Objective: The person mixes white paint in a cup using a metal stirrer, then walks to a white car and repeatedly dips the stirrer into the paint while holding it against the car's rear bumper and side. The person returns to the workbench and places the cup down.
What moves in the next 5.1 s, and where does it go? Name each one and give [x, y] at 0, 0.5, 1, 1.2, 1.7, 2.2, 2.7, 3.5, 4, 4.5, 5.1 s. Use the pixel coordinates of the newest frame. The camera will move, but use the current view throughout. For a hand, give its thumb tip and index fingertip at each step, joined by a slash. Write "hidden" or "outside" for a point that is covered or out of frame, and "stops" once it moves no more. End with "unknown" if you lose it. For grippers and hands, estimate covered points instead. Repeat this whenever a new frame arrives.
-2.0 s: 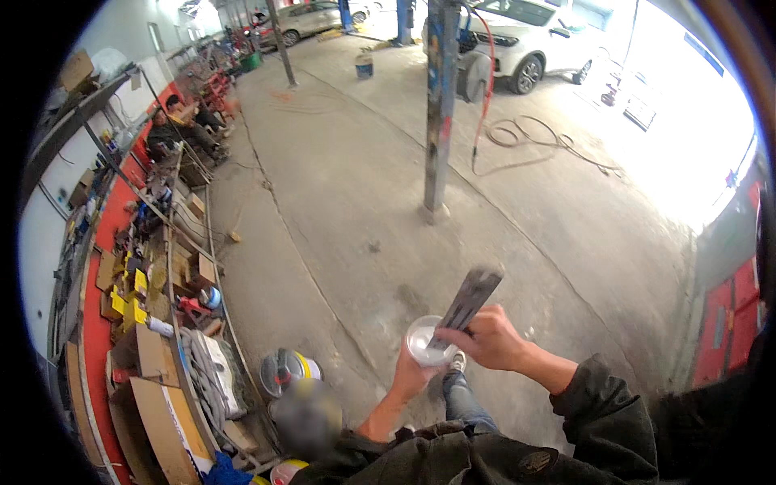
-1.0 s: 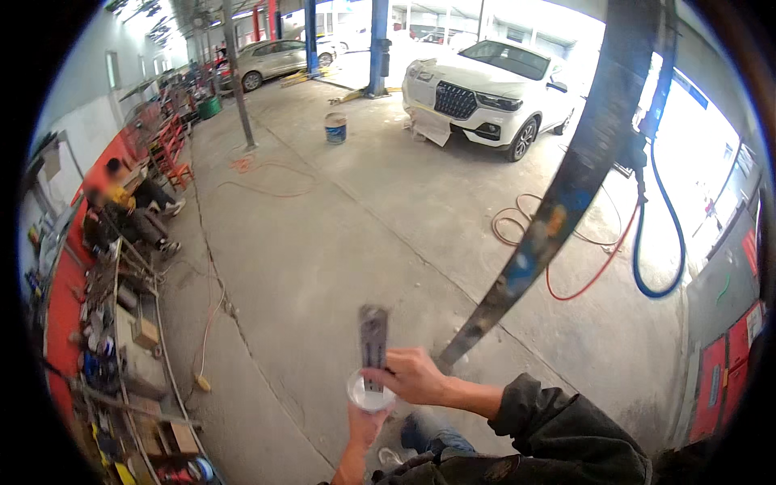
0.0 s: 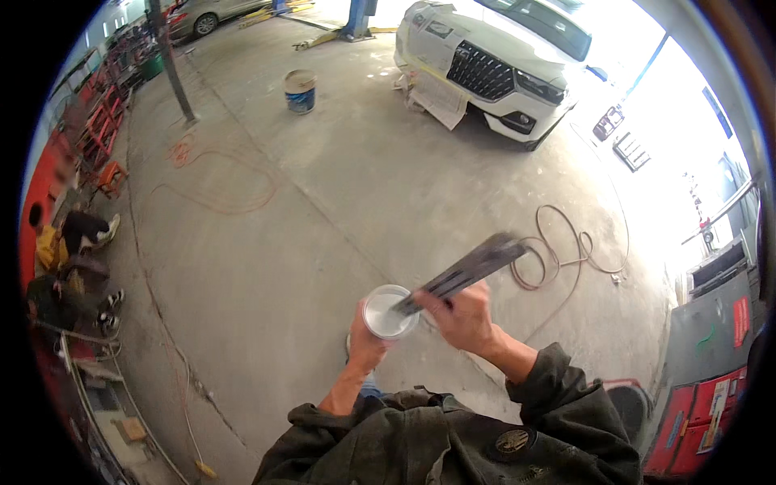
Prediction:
clear plastic cup of white paint: [390, 312] [378, 138] [368, 71] [363, 48] [359, 21] [367, 8] [392, 0] outside [448, 2] [464, 4] [485, 8]
slotted metal stirring stick: [461, 274] [409, 89] [376, 29] [369, 21] [376, 1] outside outside outside outside outside [491, 4]
left hand: [406, 330]/[386, 300] [385, 145]/[374, 131] [371, 75]/[365, 68] [365, 51]/[361, 46] [361, 22]/[357, 20] [370, 8]/[368, 7] [393, 0]/outside outside [448, 1]/[450, 2] [464, 4]/[466, 4] [484, 7]/[487, 8]
right hand: [420, 302]/[419, 298] [389, 93]/[389, 93] [366, 33]/[367, 32] [364, 24]/[364, 24] [363, 5]/[364, 5] outside outside outside outside outside [487, 3]/[488, 4]

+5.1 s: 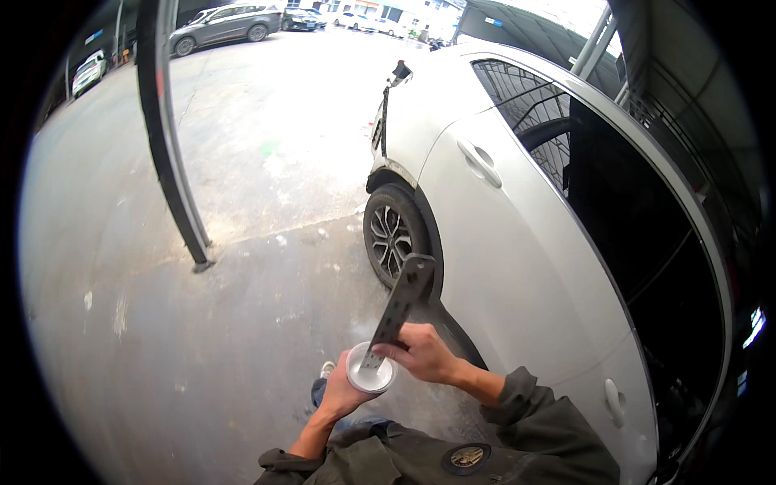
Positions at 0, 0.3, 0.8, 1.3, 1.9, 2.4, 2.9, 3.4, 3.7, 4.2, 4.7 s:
clear plastic cup of white paint: [371, 369] [324, 254] [318, 157] [353, 125] [364, 112] hidden hidden hidden [367, 115] [371, 127] [408, 141]
slotted metal stirring stick: [398, 310] [352, 199] [341, 125] [368, 103] [392, 102] hidden hidden hidden [399, 103] [391, 111] [449, 137]
left hand: [386, 384]/[366, 349] [343, 268]/[328, 241] [325, 169]/[321, 155] [358, 136]/[363, 129] [359, 120]/[372, 118] unknown
right hand: [379, 351]/[381, 343] [355, 212]/[358, 205] [420, 129]/[433, 116] [454, 117]/[461, 103] [331, 215]/[336, 218] [463, 109]/[473, 96] [436, 120]/[451, 107] [309, 230]/[310, 242] [388, 191]/[389, 198] [443, 111]/[455, 100] [436, 135]/[441, 135]

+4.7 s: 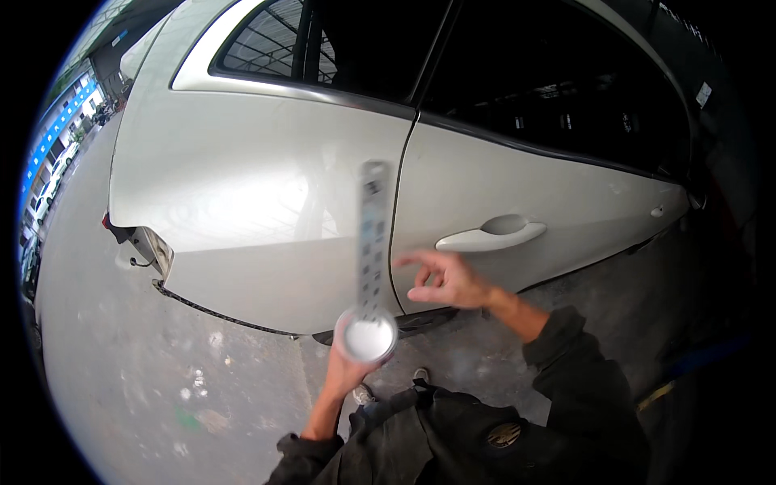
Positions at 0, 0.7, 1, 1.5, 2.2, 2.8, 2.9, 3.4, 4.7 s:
clear plastic cup of white paint: [366, 336] [410, 279] [409, 281] [404, 280] [393, 310] [221, 371] [195, 378] [129, 350] [122, 321]
slotted metal stirring stick: [372, 240] [438, 188] [419, 200] [429, 167] [410, 257] [196, 302] [166, 317] [99, 325] [112, 286]
left hand: [391, 356]/[358, 314] [425, 302]/[407, 274] [427, 300]/[406, 271] [426, 301]/[404, 275] [405, 333]/[387, 297] [232, 387]/[209, 356] [208, 390]/[185, 364] [143, 350]/[130, 343] [126, 329]/[127, 315]
right hand: [412, 293]/[400, 274] [422, 223]/[431, 226] [416, 226]/[426, 228] [427, 162]/[431, 172] [398, 290]/[415, 287] [186, 317]/[196, 321] [170, 321]/[179, 324] [68, 320]/[64, 323] [189, 290]/[197, 298]

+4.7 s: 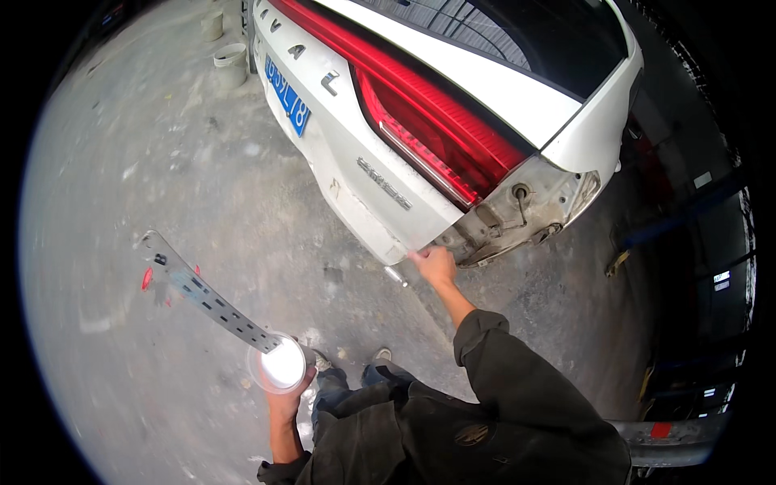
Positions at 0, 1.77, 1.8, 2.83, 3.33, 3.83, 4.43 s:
clear plastic cup of white paint: [280, 364] [284, 380] [283, 381] [263, 374] [260, 345] [263, 346] [273, 335]
slotted metal stirring stick: [209, 298] [228, 309] [227, 310] [229, 298] [227, 274] [242, 277] [264, 271]
left hand: [312, 372]/[287, 345] [315, 394]/[292, 359] [314, 394]/[293, 362] [295, 395]/[281, 358] [282, 368]/[277, 331] [283, 371]/[280, 340] [291, 360]/[294, 326]
right hand: [408, 253]/[421, 263] [426, 224]/[445, 238] [424, 222]/[443, 238] [432, 216]/[485, 204] [485, 243]/[626, 293] unknown

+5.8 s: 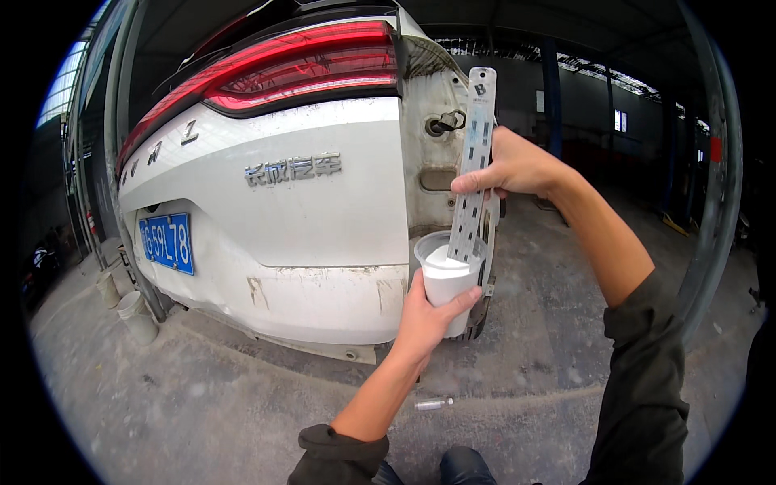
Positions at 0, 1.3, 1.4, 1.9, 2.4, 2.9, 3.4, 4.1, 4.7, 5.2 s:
clear plastic cup of white paint: [450, 274] [450, 245] [449, 243] [459, 237] [458, 246] [441, 252] stops
slotted metal stirring stick: [474, 167] [444, 145] [452, 130] [456, 135] [447, 142] [439, 142] [427, 112] [420, 124] [417, 119] [423, 115]
left hand: [478, 289]/[449, 267] [469, 266]/[442, 243] [469, 264]/[441, 241] [472, 263]/[437, 235] [475, 264]/[448, 244] [467, 267]/[440, 252] [461, 272]/[437, 256] [462, 273]/[439, 254] stops
right hand: [452, 189]/[470, 182] [448, 157]/[455, 164] [452, 130]/[460, 139] [461, 142]/[453, 140] [449, 153]/[447, 158] [441, 154]/[453, 158] [426, 82]/[435, 100] [413, 71]/[423, 87] [410, 77]/[418, 89] [420, 86]/[430, 100]

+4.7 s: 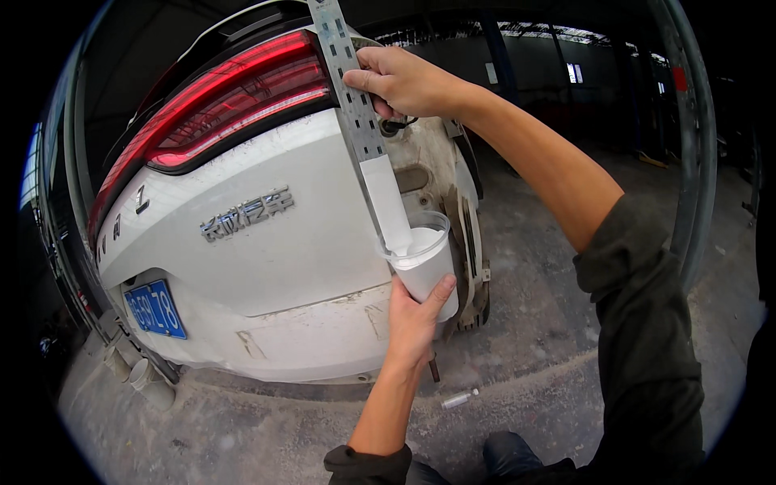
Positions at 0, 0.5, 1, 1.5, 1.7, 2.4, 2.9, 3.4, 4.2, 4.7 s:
clear plastic cup of white paint: [422, 258] [425, 257] [441, 258] [434, 267] [433, 265] [429, 254] [427, 252] [426, 244] [424, 246] [432, 272]
slotted metal stirring stick: [364, 124] [370, 118] [376, 101] [404, 114] [400, 126] [396, 110] [395, 120] [394, 107] [366, 120] [391, 108]
left hand: [453, 275]/[425, 260] [454, 274]/[429, 258] [470, 269]/[440, 264] [462, 278]/[419, 275] [463, 275]/[417, 271] [457, 265]/[409, 269] [457, 259]/[410, 267] [454, 251]/[410, 264] [453, 250]/[410, 264] [471, 282]/[422, 280]
right hand: [345, 80]/[358, 91] [358, 88]/[373, 100] [384, 113]/[407, 116] [408, 143]/[419, 153] [404, 152]/[413, 159] [395, 118]/[405, 128] [402, 142]/[416, 151] [393, 115]/[408, 126] [349, 64]/[357, 75] [385, 106]/[396, 122]

